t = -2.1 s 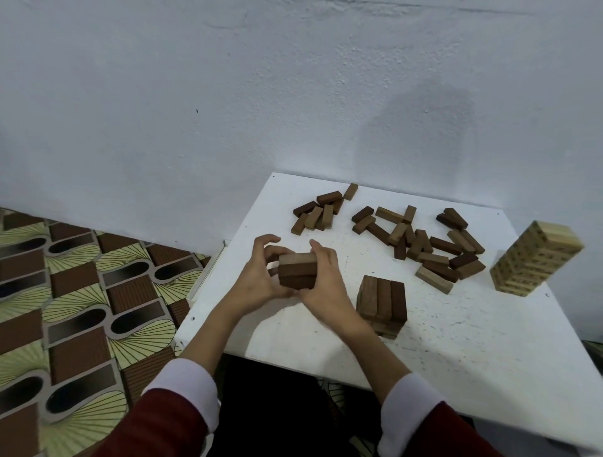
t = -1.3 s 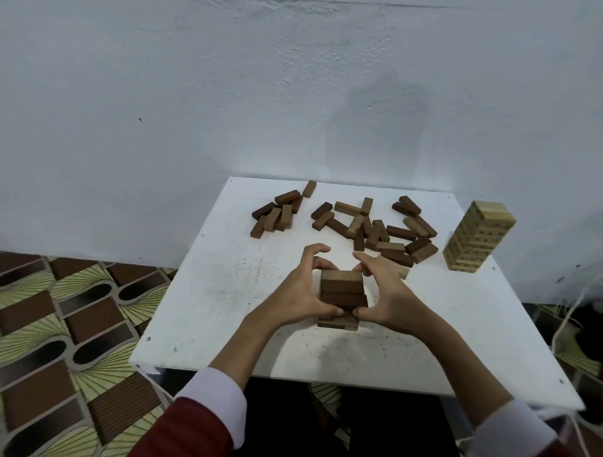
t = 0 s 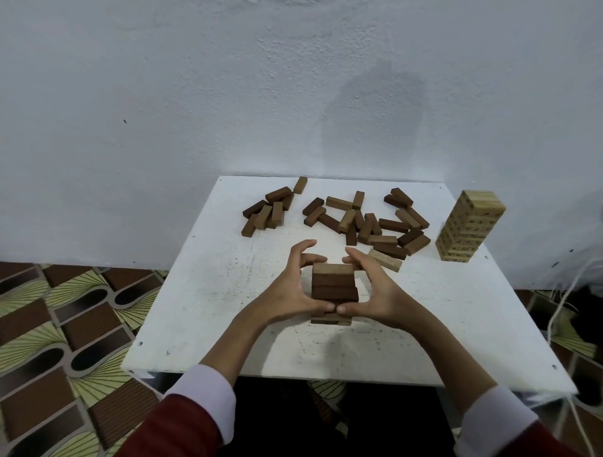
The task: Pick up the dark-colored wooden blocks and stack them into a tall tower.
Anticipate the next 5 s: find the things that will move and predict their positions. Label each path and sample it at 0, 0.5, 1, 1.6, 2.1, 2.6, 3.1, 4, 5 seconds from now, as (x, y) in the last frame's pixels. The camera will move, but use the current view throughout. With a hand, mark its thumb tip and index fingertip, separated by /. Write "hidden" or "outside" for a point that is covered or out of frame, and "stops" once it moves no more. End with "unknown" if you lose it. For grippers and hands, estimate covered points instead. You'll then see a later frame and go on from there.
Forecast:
bunch of loose brown wooden blocks: (389, 233) (389, 233) (389, 233) (389, 233) (389, 233) (389, 233) (389, 233) (379, 230) (338, 226)
left hand: (338, 304)/(317, 242) (305, 273)/(314, 259) (328, 306)/(311, 259) (326, 305)/(312, 258) (325, 306)/(312, 257) (308, 269)/(317, 265) (309, 278)/(330, 271) (286, 224)/(291, 218) (326, 262)/(331, 240)
right hand: (331, 304)/(343, 247) (370, 274)/(357, 258) (347, 297)/(356, 260) (347, 301)/(354, 257) (348, 301)/(355, 258) (342, 302)/(352, 259) (343, 306)/(353, 261) (384, 254)/(372, 236) (367, 242)/(357, 230)

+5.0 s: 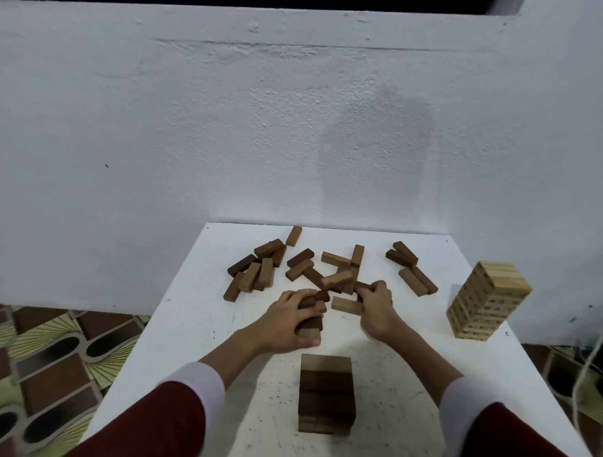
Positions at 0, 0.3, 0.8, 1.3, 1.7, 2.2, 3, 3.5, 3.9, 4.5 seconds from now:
second row of three dark wooden blocks: hidden hidden hidden hidden hidden hidden hidden (230, 355) (229, 369) (229, 368)
medium brown wooden block: (335, 260) (335, 260) (335, 260) (335, 260) (335, 260) (310, 258) stops
brown wooden block: (357, 255) (357, 255) (357, 255) (357, 255) (357, 255) (320, 263) stops
dark brown wooden block: (406, 252) (406, 252) (406, 252) (406, 252) (396, 247) (332, 253) (333, 261) stops
very dark wooden block: (398, 258) (398, 258) (398, 258) (398, 258) (369, 259) (330, 259) (338, 276) stops
bunch of loose brown wooden blocks: (334, 292) (319, 295) (337, 294) (320, 302) (314, 300) (301, 303) (290, 297) stops
left hand: (320, 339)/(326, 308) (303, 331)/(301, 301) (326, 314)/(337, 288) (321, 307)/(323, 285) (337, 319)/(344, 293) (306, 310)/(316, 292) (219, 348)/(230, 331) (208, 359)/(212, 337) (224, 404)/(226, 331) (228, 398)/(226, 333)
right hand: (367, 310)/(356, 294) (373, 295)/(362, 270) (365, 284)/(372, 277) (361, 274)/(350, 263) (367, 253)/(373, 241) (323, 263)/(316, 261) (247, 353)/(250, 332) (241, 401)/(215, 366) (242, 400)/(247, 327) (227, 395)/(237, 331)

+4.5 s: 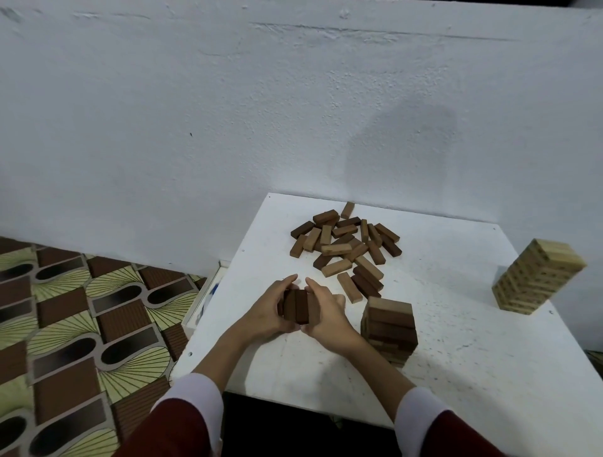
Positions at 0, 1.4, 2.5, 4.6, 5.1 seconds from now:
second row of three dark wooden blocks: (301, 305) (292, 312) (393, 313) hidden (393, 317)
left hand: (299, 328)/(297, 278) (296, 331)/(297, 279) (390, 336)/(393, 268) unknown
right hand: (299, 325)/(307, 278) (297, 322)/(298, 278) (397, 332)/(397, 266) unknown

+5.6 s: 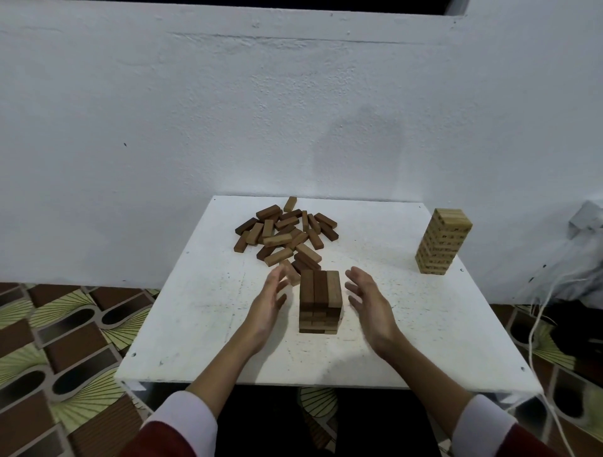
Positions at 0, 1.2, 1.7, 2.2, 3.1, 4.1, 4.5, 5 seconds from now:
dark wooden block tower: (320, 302) (321, 302) (356, 292) (377, 282) stops
second row of three dark wooden blocks: (320, 289) (321, 289) (356, 279) (379, 269) stops
third row of three dark wooden blocks: (300, 266) (300, 266) (300, 266) (300, 266) (300, 266) (289, 275) (289, 285) (289, 286)
left hand: (283, 272)/(295, 265) (312, 333)/(310, 277) (348, 322)/(346, 271) (367, 313)/(365, 265) (317, 311)/(317, 286) (288, 289)/(293, 267) (292, 295)/(289, 276) (291, 295)/(288, 277)
right hand: (353, 279)/(348, 268) (322, 333)/(332, 273) (354, 324)/(362, 268) (377, 313)/(381, 259) (359, 344)/(361, 343) (303, 287)/(291, 276) (294, 299)/(294, 287) (294, 299)/(297, 279)

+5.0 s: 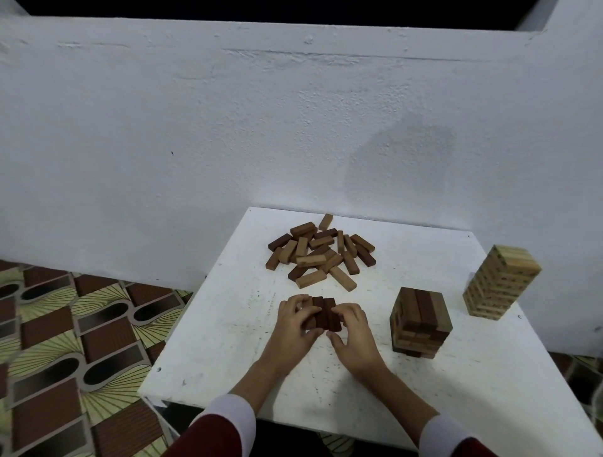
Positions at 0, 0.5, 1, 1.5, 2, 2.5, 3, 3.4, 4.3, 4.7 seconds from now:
third row of three dark wooden blocks: (320, 314) (322, 314) (324, 319) (322, 321) (319, 327) (318, 326) (318, 326) (318, 326) (330, 305) (386, 277)
left hand: (322, 325)/(320, 304) (328, 331)/(313, 286) (322, 339)/(318, 290) (308, 336)/(317, 289) (327, 351)/(320, 293) (327, 349)/(318, 295) (327, 349)/(318, 295) (326, 349)/(318, 295) (335, 328)/(329, 272) (396, 305)/(388, 245)
right hand: (325, 329)/(329, 306) (329, 329)/(334, 298) (331, 335)/(335, 304) (348, 336)/(334, 299) (347, 331)/(338, 299) (343, 331)/(336, 303) (342, 330)/(335, 303) (339, 333)/(334, 306) (351, 320)/(342, 284) (395, 296)/(401, 250)

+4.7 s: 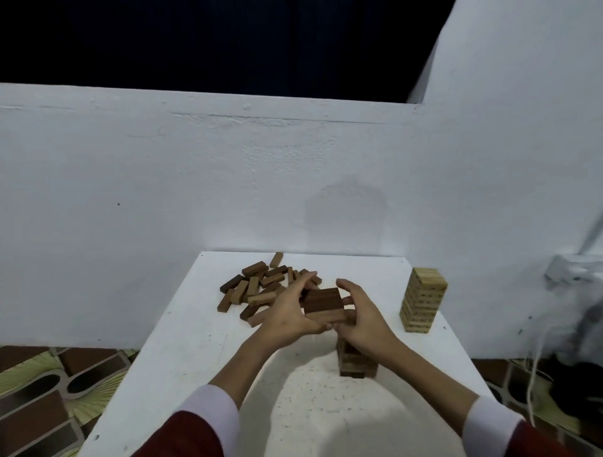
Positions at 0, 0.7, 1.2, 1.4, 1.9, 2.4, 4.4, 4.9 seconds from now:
third row of three dark wooden blocks: (324, 305) (357, 321) (361, 323) stops
left hand: (334, 329)/(323, 276) (363, 342)/(352, 287) (366, 342)/(355, 289) (369, 344)/(357, 291) (372, 345)/(356, 291) (365, 344)/(353, 292) (346, 307)/(355, 313) unknown
right hand: (333, 321)/(334, 280) (360, 338)/(363, 295) (363, 339)/(367, 297) (365, 340)/(368, 300) (370, 342)/(370, 300) (369, 340)/(369, 300) (376, 340)/(377, 305) (378, 343)/(378, 304)

